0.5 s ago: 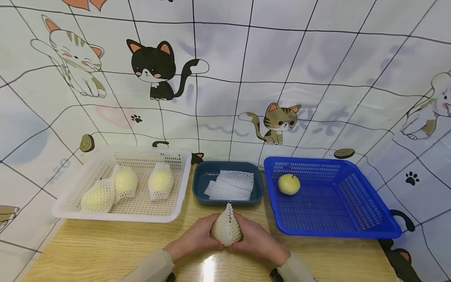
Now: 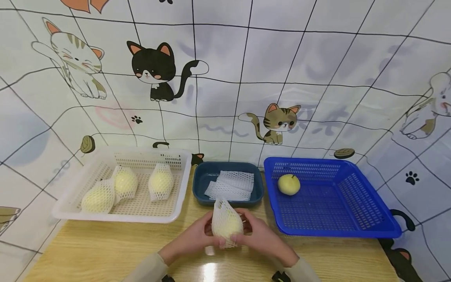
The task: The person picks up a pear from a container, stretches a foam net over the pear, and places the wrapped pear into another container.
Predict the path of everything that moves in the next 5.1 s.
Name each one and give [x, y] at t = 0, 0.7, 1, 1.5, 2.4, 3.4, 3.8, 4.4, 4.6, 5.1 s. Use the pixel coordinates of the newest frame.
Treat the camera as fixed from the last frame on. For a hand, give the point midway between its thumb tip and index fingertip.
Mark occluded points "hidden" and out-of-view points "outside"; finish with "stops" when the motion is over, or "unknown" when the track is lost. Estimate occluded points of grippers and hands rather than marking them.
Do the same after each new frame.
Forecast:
yellow pear in white foam net: [227, 223] [223, 216] [223, 214] [224, 210] [230, 215] [236, 210] [238, 209] [226, 213] [223, 212] [208, 203]
left hand: [227, 223] [224, 214] [224, 210] [225, 207] [228, 212] [224, 225] [224, 225] [224, 203] [226, 206] [214, 200]
right hand: [234, 223] [237, 226] [240, 221] [240, 228] [239, 207] [244, 203] [245, 203] [239, 205] [239, 205] [244, 202]

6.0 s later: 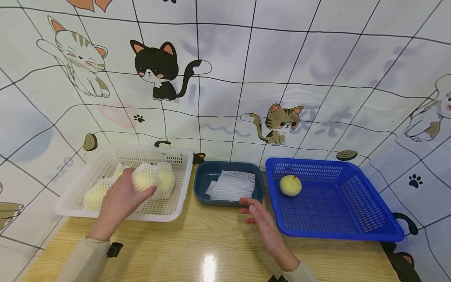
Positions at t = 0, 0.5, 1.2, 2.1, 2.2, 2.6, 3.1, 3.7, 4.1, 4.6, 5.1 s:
yellow pear in white foam net: [144, 179] [142, 188] [139, 199] stops
yellow pear: [290, 186] [290, 186] [290, 186] [290, 186] [290, 186] [290, 185] [290, 183] [285, 183] [261, 203] [239, 237] [235, 242]
left hand: [148, 179] [141, 194] [152, 180] [259, 232] [268, 242] [284, 257] [284, 256] [231, 204] [217, 187] [222, 190] [221, 184]
right hand: [248, 203] [251, 205] [280, 184] [293, 171] [292, 175] [289, 183] [289, 182] [283, 180] [259, 202] [235, 236] [232, 242]

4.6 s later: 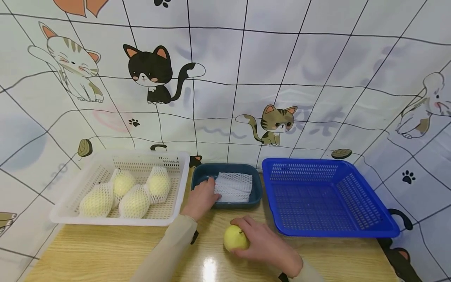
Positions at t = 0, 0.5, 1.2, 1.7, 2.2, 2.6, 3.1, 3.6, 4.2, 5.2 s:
white foam net sleeve: [229, 190] [230, 190] [223, 189] [229, 201] [235, 218] [227, 221] [230, 223] [228, 219] [232, 232] [232, 245]
left hand: [219, 192] [218, 186] [209, 173] [216, 184] [229, 190] [230, 190] [230, 196] [226, 205] [225, 218] [223, 230]
right hand: [234, 238] [231, 244] [236, 238] [269, 202] [241, 193] [234, 198] [240, 202] [247, 200] [245, 215] [245, 227]

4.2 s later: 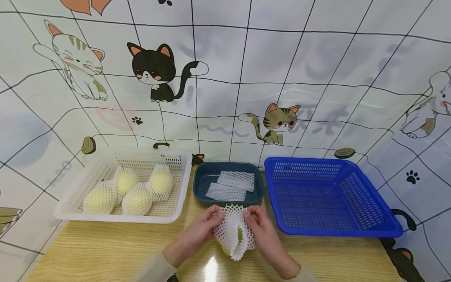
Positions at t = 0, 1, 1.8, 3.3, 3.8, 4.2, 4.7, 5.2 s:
yellow pear: [235, 242] [235, 242] [235, 242] [235, 242] [224, 221] [223, 216] [221, 211] [221, 211]
white foam net sleeve: [234, 230] [234, 243] [235, 241] [235, 240] [225, 221] [224, 218] [222, 211] [222, 212]
left hand: [228, 216] [225, 228] [227, 236] [239, 245] [228, 218] [225, 211] [224, 206] [223, 206]
right hand: [247, 213] [247, 225] [249, 231] [238, 242] [240, 224] [242, 221] [241, 219] [238, 206]

